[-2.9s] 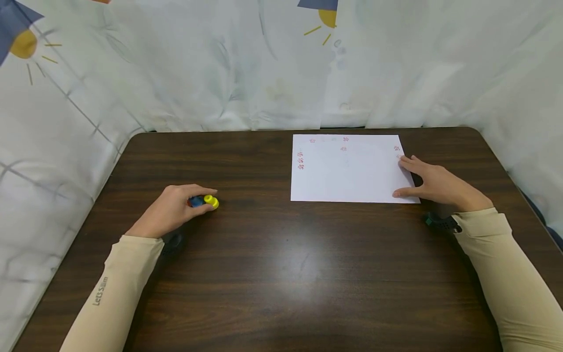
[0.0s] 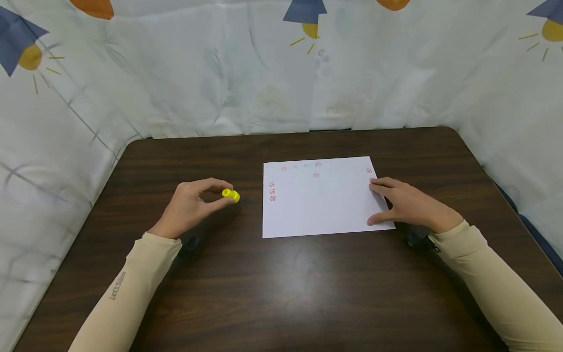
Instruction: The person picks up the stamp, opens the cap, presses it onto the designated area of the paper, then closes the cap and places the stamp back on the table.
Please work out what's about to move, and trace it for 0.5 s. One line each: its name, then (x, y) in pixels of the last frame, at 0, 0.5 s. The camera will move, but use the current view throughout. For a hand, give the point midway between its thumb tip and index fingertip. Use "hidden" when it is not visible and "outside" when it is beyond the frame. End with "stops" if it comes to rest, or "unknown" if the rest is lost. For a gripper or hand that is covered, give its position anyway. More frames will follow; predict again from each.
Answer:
yellow stamp: (230, 194) (243, 191)
yellow stamp cap: (236, 198) (250, 195)
left hand: (220, 197) (233, 195)

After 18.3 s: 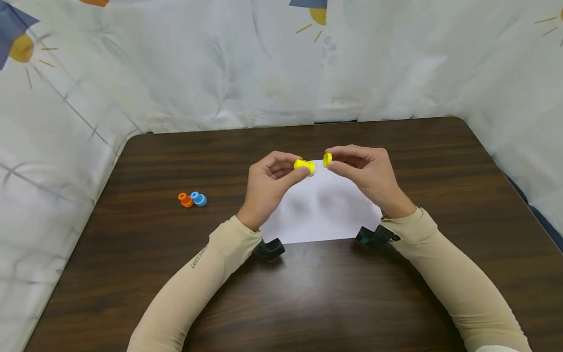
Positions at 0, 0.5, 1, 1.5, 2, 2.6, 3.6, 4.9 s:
yellow stamp: (304, 166) (300, 165) (304, 168) (305, 169) (304, 169) (304, 170) (306, 169) (252, 185)
yellow stamp cap: (327, 159) (321, 162) (318, 169) (317, 172) (315, 172) (316, 172) (317, 172) (261, 187)
left hand: (297, 166) (292, 165) (295, 168) (295, 168) (296, 169) (297, 169) (297, 169) (244, 185)
right hand: (321, 159) (313, 163) (311, 170) (308, 173) (307, 173) (307, 174) (308, 174) (340, 171)

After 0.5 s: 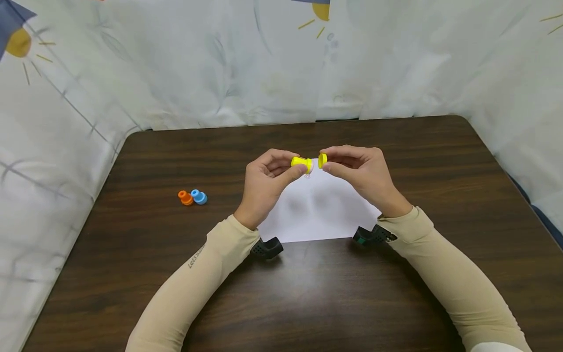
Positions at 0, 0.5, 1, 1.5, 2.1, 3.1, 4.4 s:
yellow stamp: (302, 163) (306, 167) (306, 168) (306, 168) (306, 169) (308, 167) (253, 184)
yellow stamp cap: (323, 160) (320, 168) (319, 171) (317, 171) (318, 171) (319, 170) (262, 186)
left hand: (294, 163) (297, 167) (297, 167) (297, 167) (298, 168) (299, 167) (244, 183)
right hand: (315, 161) (313, 169) (310, 172) (309, 172) (309, 172) (310, 173) (342, 170)

